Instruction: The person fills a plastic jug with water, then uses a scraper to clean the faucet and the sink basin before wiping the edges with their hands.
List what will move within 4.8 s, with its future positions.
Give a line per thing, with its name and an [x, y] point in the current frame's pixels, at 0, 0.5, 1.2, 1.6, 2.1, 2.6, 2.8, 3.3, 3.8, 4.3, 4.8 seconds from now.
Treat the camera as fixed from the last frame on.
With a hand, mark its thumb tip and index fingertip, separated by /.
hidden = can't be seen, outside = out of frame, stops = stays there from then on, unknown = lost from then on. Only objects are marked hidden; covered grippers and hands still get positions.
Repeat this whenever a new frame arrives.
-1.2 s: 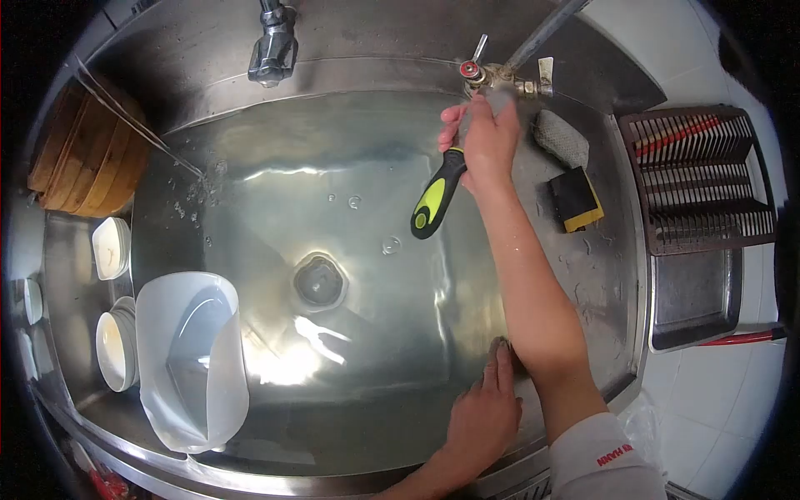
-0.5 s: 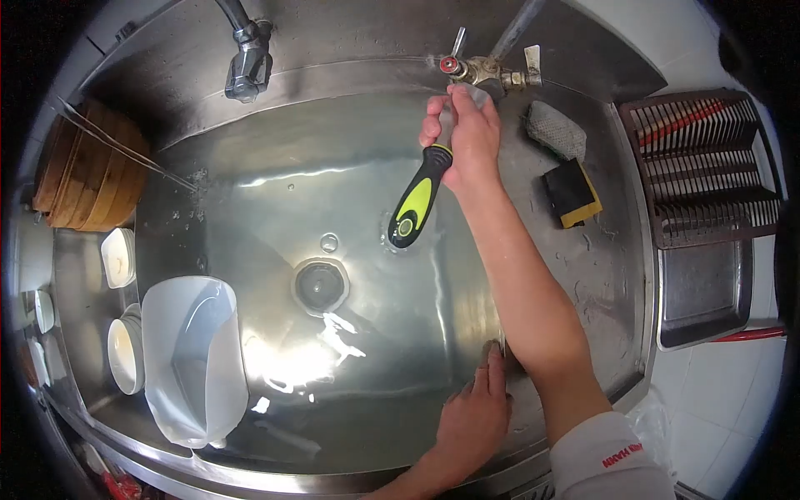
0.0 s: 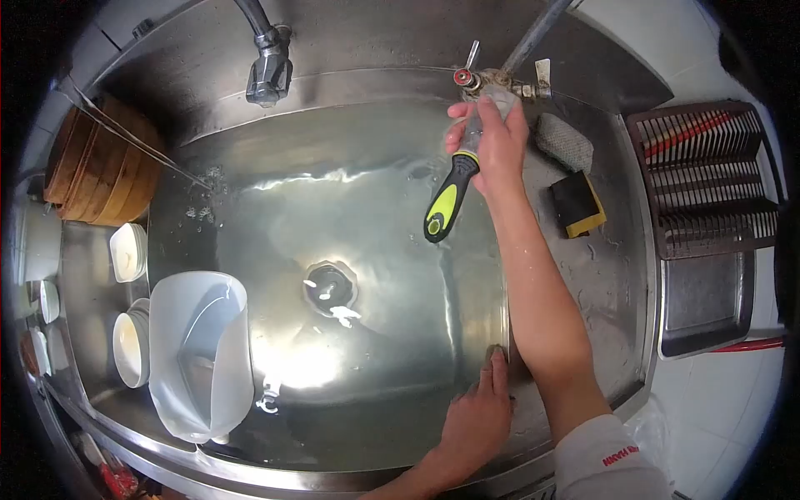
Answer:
metal scraper with black and green handle: [464, 164] [459, 170] [449, 172] [460, 170] [470, 167] [480, 160] [486, 159] [499, 158] [504, 158] [501, 163] [462, 174]
left hand: [513, 403]/[491, 353] [513, 404]/[493, 355] [448, 249]/[415, 209] [521, 370]/[480, 324] [533, 397]/[514, 345] [529, 396]/[514, 345] [529, 397]/[514, 345] [527, 398]/[516, 344] [528, 398]/[515, 345] [525, 397]/[515, 343] [516, 390]/[513, 348]
right hand: [486, 95]/[480, 97] [481, 98]/[470, 108] [452, 99]/[441, 104] [482, 113]/[474, 106] [488, 111]/[482, 107] [491, 106]/[483, 101] [492, 103]/[483, 99] [493, 100]/[483, 95] [489, 97]/[486, 93] [486, 104]/[490, 105] [476, 108]/[473, 109]

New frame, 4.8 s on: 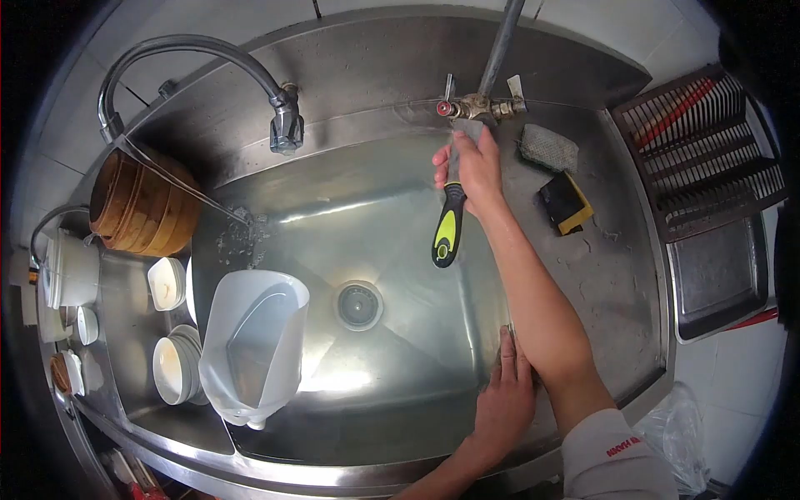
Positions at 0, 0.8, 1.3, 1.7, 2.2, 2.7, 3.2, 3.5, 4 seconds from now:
metal scraper with black and green handle: [455, 191] [445, 191] [451, 189] [442, 179] [442, 176] [445, 170] stops
right hand: [458, 133]/[456, 134] [456, 133]/[457, 133] [462, 125]/[461, 130] [457, 121]/[457, 121] [460, 120]/[467, 120] [456, 114]/[465, 114] [457, 119]/[475, 111] stops

